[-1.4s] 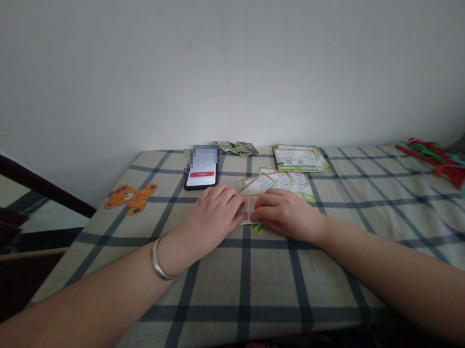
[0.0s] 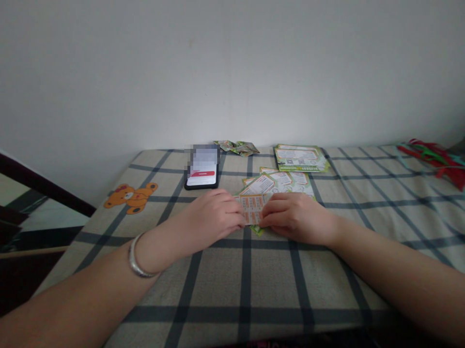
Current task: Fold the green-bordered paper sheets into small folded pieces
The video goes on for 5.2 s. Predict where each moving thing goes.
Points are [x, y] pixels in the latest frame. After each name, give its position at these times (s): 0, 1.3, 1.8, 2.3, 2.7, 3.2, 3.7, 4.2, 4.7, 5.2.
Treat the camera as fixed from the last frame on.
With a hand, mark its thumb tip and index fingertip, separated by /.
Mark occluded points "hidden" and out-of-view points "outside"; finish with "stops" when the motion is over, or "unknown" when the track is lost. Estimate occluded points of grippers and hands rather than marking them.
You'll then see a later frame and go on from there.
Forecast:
left hand: [242, 223]/[243, 227] [226, 225]/[236, 233] [223, 224]/[228, 233] [233, 223]/[239, 224] [235, 220]/[247, 217] [241, 216]/[246, 213] [235, 209]/[242, 208] [233, 207]/[239, 204] [235, 210]/[248, 203] [239, 204]/[243, 193]
right hand: [267, 226]/[263, 230] [290, 222]/[282, 230] [291, 222]/[282, 229] [279, 226]/[271, 219] [277, 218]/[272, 215] [274, 213]/[277, 212] [271, 216]/[268, 213] [273, 220]/[258, 218] [264, 227]/[256, 227] [271, 225]/[257, 218]

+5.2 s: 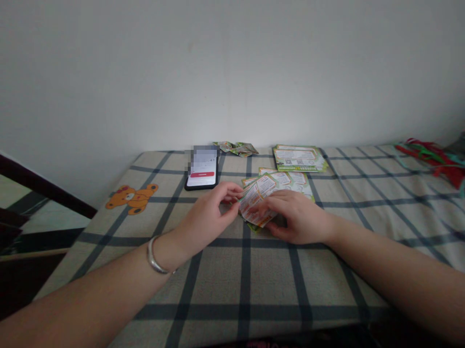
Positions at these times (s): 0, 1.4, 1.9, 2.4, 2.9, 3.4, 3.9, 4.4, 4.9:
left hand: [238, 204]/[242, 193] [246, 208]/[249, 208] [240, 202]/[241, 201] [242, 201]/[242, 195] [241, 200]/[242, 199] [241, 200]/[243, 198] [240, 202]/[243, 202] [240, 205]/[242, 205] [238, 205]/[240, 204]
right hand: [270, 224]/[256, 218] [259, 208]/[265, 207] [262, 204]/[261, 194] [260, 203]/[262, 198] [260, 201]/[262, 197] [263, 200]/[262, 198] [262, 202]/[261, 201] [262, 204]/[257, 204] [259, 204]/[257, 203]

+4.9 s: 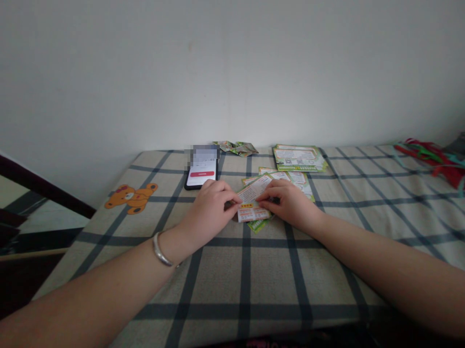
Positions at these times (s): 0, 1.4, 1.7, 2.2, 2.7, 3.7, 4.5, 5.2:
left hand: [238, 204]/[240, 204] [241, 215]/[237, 214] [241, 216]/[237, 214] [238, 221]/[243, 226] [243, 226]/[244, 229] [234, 224]/[238, 229] [226, 221]/[240, 227] [240, 224]/[247, 217]
right hand: [260, 204]/[257, 203] [256, 216]/[254, 216] [258, 220]/[248, 225] [256, 222]/[246, 225] [254, 224]/[249, 225] [272, 223]/[267, 229] [276, 224]/[274, 229] [266, 219]/[258, 198]

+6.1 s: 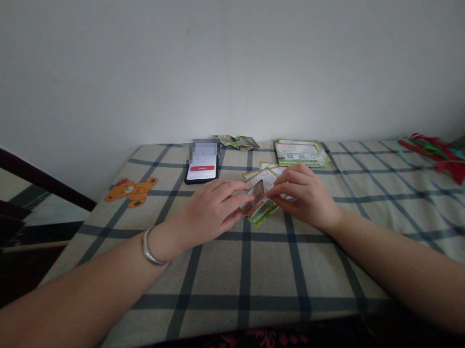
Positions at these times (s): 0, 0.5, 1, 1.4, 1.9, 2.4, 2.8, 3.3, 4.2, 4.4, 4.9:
left hand: [240, 210]/[251, 199] [242, 209]/[248, 197] [240, 213]/[246, 203] [244, 211]/[248, 211] [245, 213]/[250, 216] [245, 216]/[254, 215] [246, 219]/[256, 217] [246, 217]/[255, 216] [240, 205]/[247, 193] [241, 206]/[249, 200] [241, 212]/[249, 201]
right hand: [273, 196]/[270, 196] [267, 224]/[253, 219] [271, 219]/[264, 222] [270, 213]/[262, 215] [262, 203]/[257, 202] [259, 204]/[256, 205] [261, 207]/[257, 206] [265, 201]/[264, 202] [266, 211]/[263, 211] [268, 210]/[262, 210] [262, 205]/[260, 203]

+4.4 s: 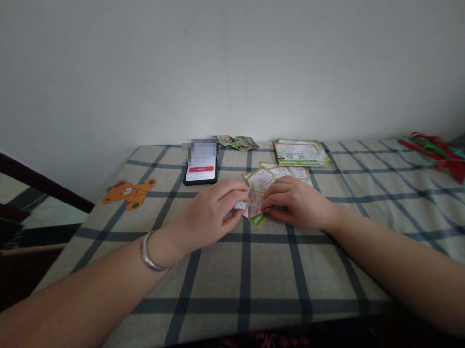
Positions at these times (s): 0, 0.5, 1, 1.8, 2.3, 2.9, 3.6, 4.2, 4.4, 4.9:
partly folded green-bordered paper sheet: [252, 201] [254, 201] [255, 200] [258, 197] [261, 198] [261, 198] [258, 198] [258, 207] [255, 207] [251, 207]
left hand: [241, 208]/[249, 201] [240, 215]/[249, 203] [244, 218]/[255, 215] [243, 225]/[257, 222] [236, 226]/[253, 224] [239, 222]/[252, 225] [239, 206]/[246, 195] [241, 212]/[252, 206] [242, 213]/[250, 207] [242, 212]/[242, 209]
right hand: [268, 211]/[262, 211] [262, 207]/[260, 205] [258, 208]/[252, 204] [266, 221]/[262, 223] [282, 208]/[281, 214] [279, 204]/[277, 203] [269, 197]/[259, 188] [272, 204]/[267, 205] [270, 219]/[260, 216] [266, 221]/[260, 221]

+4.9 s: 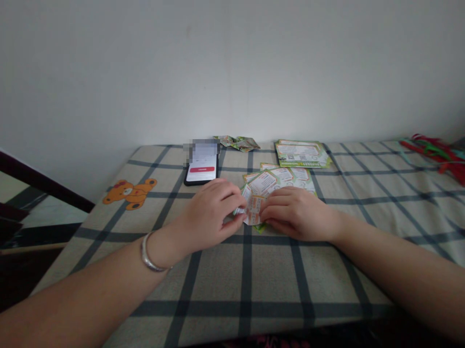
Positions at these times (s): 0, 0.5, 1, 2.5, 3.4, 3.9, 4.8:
left hand: [244, 214]/[244, 210] [243, 220]/[245, 215] [243, 219]/[242, 218] [249, 225]/[252, 225] [247, 226]/[254, 226] [247, 226]/[251, 226] [241, 223]/[250, 228]
right hand: [268, 223]/[262, 223] [258, 212]/[265, 202] [261, 210]/[266, 208] [258, 207]/[258, 209] [261, 211]/[260, 212] [262, 224]/[260, 223] [265, 221]/[258, 223]

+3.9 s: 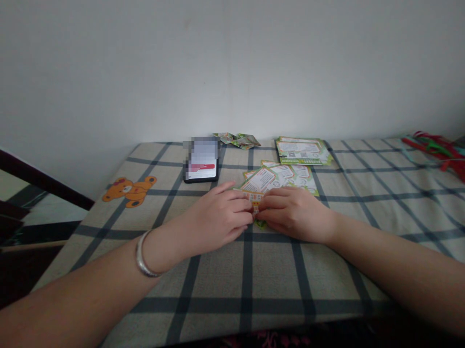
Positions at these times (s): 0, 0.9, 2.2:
right hand: [263, 222]/[261, 221] [266, 219]/[259, 221] [289, 197]/[274, 208]

